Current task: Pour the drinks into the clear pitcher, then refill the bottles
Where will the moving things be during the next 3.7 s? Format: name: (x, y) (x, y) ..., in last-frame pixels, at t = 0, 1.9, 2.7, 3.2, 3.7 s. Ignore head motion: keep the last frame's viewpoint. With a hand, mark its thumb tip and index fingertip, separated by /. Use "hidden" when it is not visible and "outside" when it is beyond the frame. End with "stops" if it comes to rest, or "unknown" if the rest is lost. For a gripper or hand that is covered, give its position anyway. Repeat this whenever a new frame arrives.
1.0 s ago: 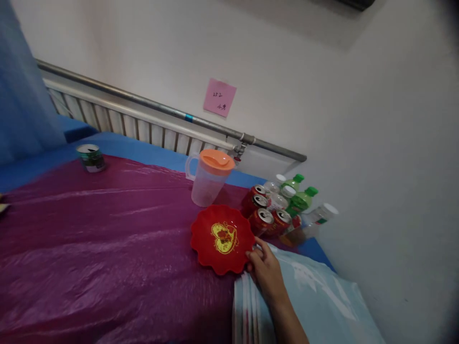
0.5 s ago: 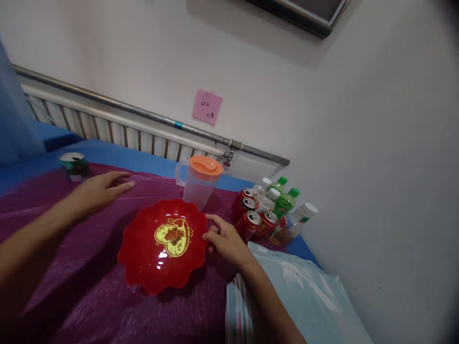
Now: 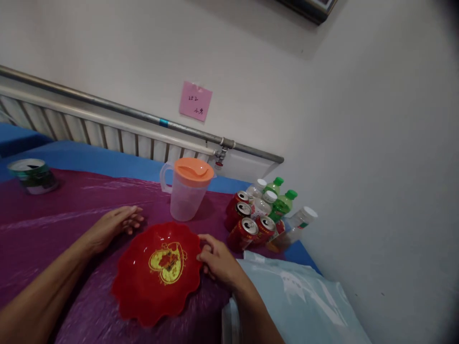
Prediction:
red scalloped plate: (159, 271) (166, 280) stops
clear plastic pitcher: (188, 194) (188, 194) (188, 194) (151, 216) (59, 270)
orange pitcher lid: (194, 171) (194, 171) (194, 170) (158, 185) (44, 230)
short green can: (34, 176) (97, 197) (207, 235) (212, 224) (210, 235)
left hand: (139, 207)/(141, 210) (103, 202)/(97, 168) (169, 170)/(167, 171) unknown
right hand: (199, 256)/(190, 239) (202, 240)/(204, 226) (198, 259)/(208, 219) (203, 234)/(218, 213) (203, 241)/(214, 218)

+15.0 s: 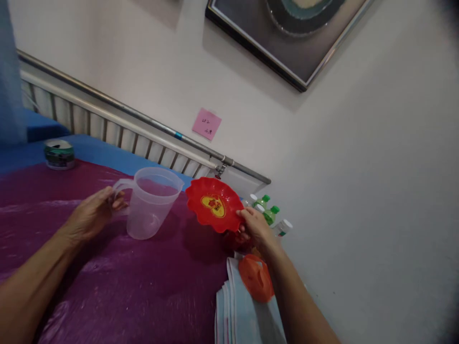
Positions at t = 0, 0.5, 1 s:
red scalloped plate: (214, 204) (189, 169) (172, 158)
clear plastic pitcher: (151, 204) (148, 214) (151, 218)
right hand: (236, 212)/(239, 214) (215, 176)/(216, 176) (212, 164)/(209, 151)

